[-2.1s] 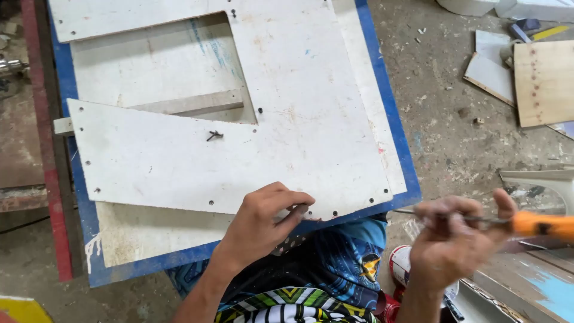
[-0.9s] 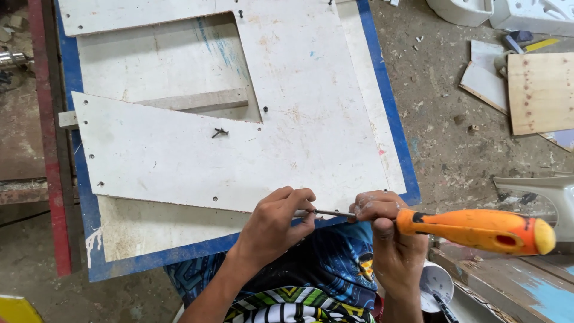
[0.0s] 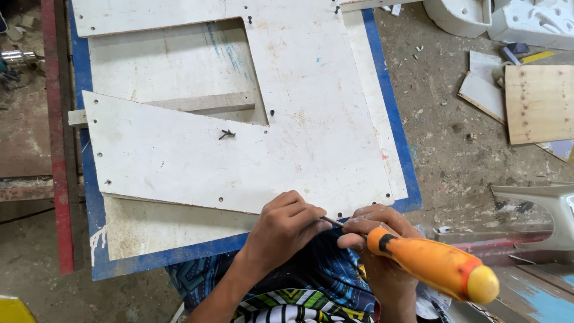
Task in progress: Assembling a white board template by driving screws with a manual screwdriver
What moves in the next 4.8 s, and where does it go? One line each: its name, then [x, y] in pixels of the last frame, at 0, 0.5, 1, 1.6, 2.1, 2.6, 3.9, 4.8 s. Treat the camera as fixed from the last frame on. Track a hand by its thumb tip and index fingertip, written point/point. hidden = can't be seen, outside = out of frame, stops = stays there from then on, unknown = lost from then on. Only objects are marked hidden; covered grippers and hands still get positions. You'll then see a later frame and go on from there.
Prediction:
orange-handled screwdriver: [408, 254] [390, 261] [393, 253] [394, 254] [451, 283] [428, 278] [423, 255] [404, 244]
left hand: [325, 221]/[321, 216] [322, 224]/[327, 213] [315, 220]/[325, 216] [322, 224]/[330, 209] [468, 275]/[445, 177] outside/[460, 265] [402, 263]/[414, 234] [93, 158]/[95, 149]
right hand: [345, 238]/[345, 230] [405, 279]/[417, 247] [426, 288]/[423, 231] [438, 297]/[454, 247] unknown

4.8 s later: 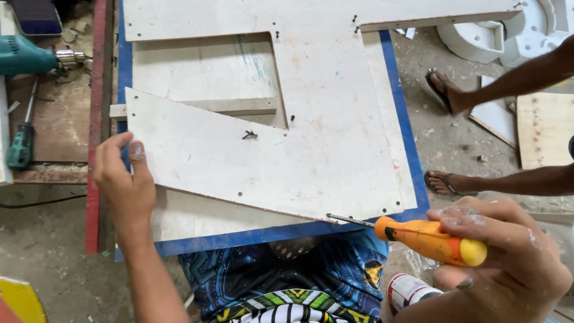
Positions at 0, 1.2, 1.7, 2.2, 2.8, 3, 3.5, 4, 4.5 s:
orange-handled screwdriver: [413, 236] [414, 240] [415, 240] [416, 241] [416, 241] [415, 240] [405, 232] [417, 224] [416, 254]
left hand: [136, 144]/[134, 138] [149, 154]/[129, 140] [146, 194]/[141, 157] [148, 189]/[138, 153] [149, 188]/[134, 152] [148, 189]/[128, 151] [327, 233]/[322, 210] [398, 231]/[396, 205] [416, 248]/[397, 254]
right hand: [438, 278]/[455, 224] [450, 288]/[463, 234] [449, 282]/[461, 235] [455, 289]/[464, 238] [456, 290]/[465, 238] [455, 291]/[464, 237] [420, 270]/[464, 221] [475, 244]/[459, 193] [438, 294]/[432, 217]

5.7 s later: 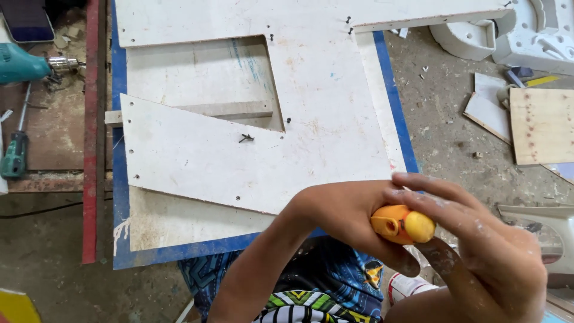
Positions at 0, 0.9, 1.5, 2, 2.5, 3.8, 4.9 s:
orange-handled screwdriver: [393, 224] [398, 236] [418, 262] [416, 258] [416, 225] [409, 230] [402, 224]
left hand: [415, 268]/[415, 246] [410, 259]/[396, 245] [425, 275]/[447, 246] [432, 269]/[436, 249] [427, 252]/[412, 220] [423, 254]/[406, 231] [419, 255]/[410, 220]
right hand: [431, 244]/[417, 194] [372, 283]/[434, 218] [429, 320]/[404, 225] outside/[387, 231] [379, 260]/[448, 238] [368, 247]/[434, 227] [395, 262]/[401, 206]

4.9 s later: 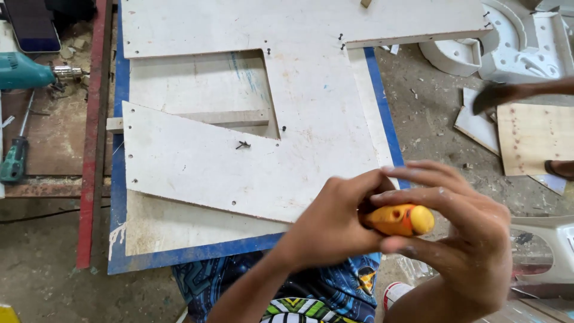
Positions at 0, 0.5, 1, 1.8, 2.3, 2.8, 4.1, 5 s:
orange-handled screwdriver: [390, 219] [386, 248] [381, 239] hidden hidden [346, 221] hidden hidden
left hand: [407, 248]/[399, 217] [386, 284]/[404, 272] [399, 274]/[399, 258] [389, 274]/[375, 283] [369, 246]/[368, 250] [370, 236]/[355, 226] [363, 252]/[362, 245] [388, 234]/[379, 238]
right hand: [383, 252]/[389, 201] [406, 276]/[384, 229] [388, 278]/[370, 210] outside/[405, 288] [388, 281]/[395, 250] [369, 220]/[413, 232] [356, 212]/[362, 259] [388, 265]/[400, 274]

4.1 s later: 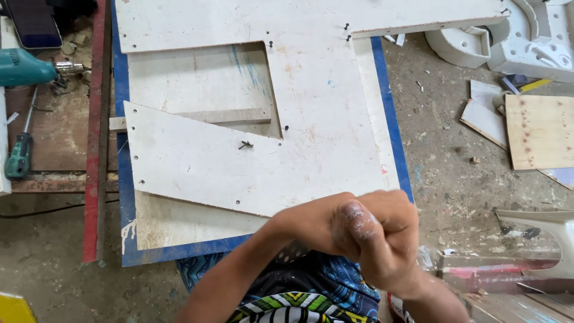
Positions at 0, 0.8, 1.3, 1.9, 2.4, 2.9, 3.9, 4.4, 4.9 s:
orange-handled screwdriver: hidden hidden [414, 225] [393, 231] [378, 224] [417, 281] [428, 230] [384, 220] [365, 213]
small black screw: [244, 145] [244, 145] [244, 145] [244, 145] [244, 145] [244, 145] [214, 192] hidden hidden
left hand: [363, 248]/[362, 241] [387, 229]/[378, 234] [369, 221]/[376, 226] [361, 233]/[343, 236] [374, 245]/[364, 236] [361, 258]/[348, 252] [232, 196]/[234, 185] [222, 206]/[220, 198] [221, 202]/[217, 196]
right hand: [352, 208]/[359, 255] [383, 263]/[397, 272] [392, 246]/[405, 230] [358, 239]/[387, 259] [353, 238]/[363, 256] [413, 310]/[403, 301] [491, 258]/[448, 245] [408, 222]/[393, 230] [369, 203]/[363, 215]

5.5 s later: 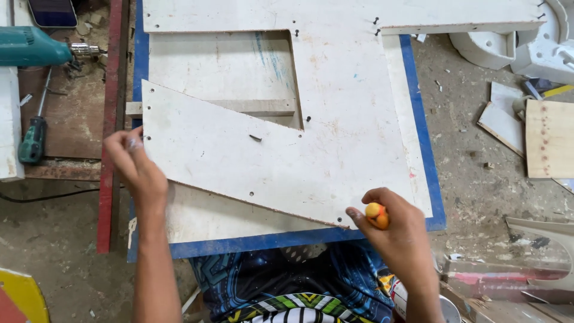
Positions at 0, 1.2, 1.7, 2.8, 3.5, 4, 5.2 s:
orange-handled screwdriver: [378, 217] [363, 230] [367, 226] [424, 241] [326, 214] [296, 195] [297, 185]
left hand: [127, 144]/[131, 140] [122, 144]/[136, 147] [117, 152]/[122, 143] [252, 201]/[249, 192] [254, 202]/[253, 189] [170, 166]/[142, 145] [165, 180]/[144, 135]
right hand: [347, 216]/[362, 210] [326, 225]/[344, 217] [337, 225]/[352, 216] [389, 226]/[398, 228] [283, 207]/[300, 201] [258, 200]/[255, 183] [256, 192]/[265, 195]

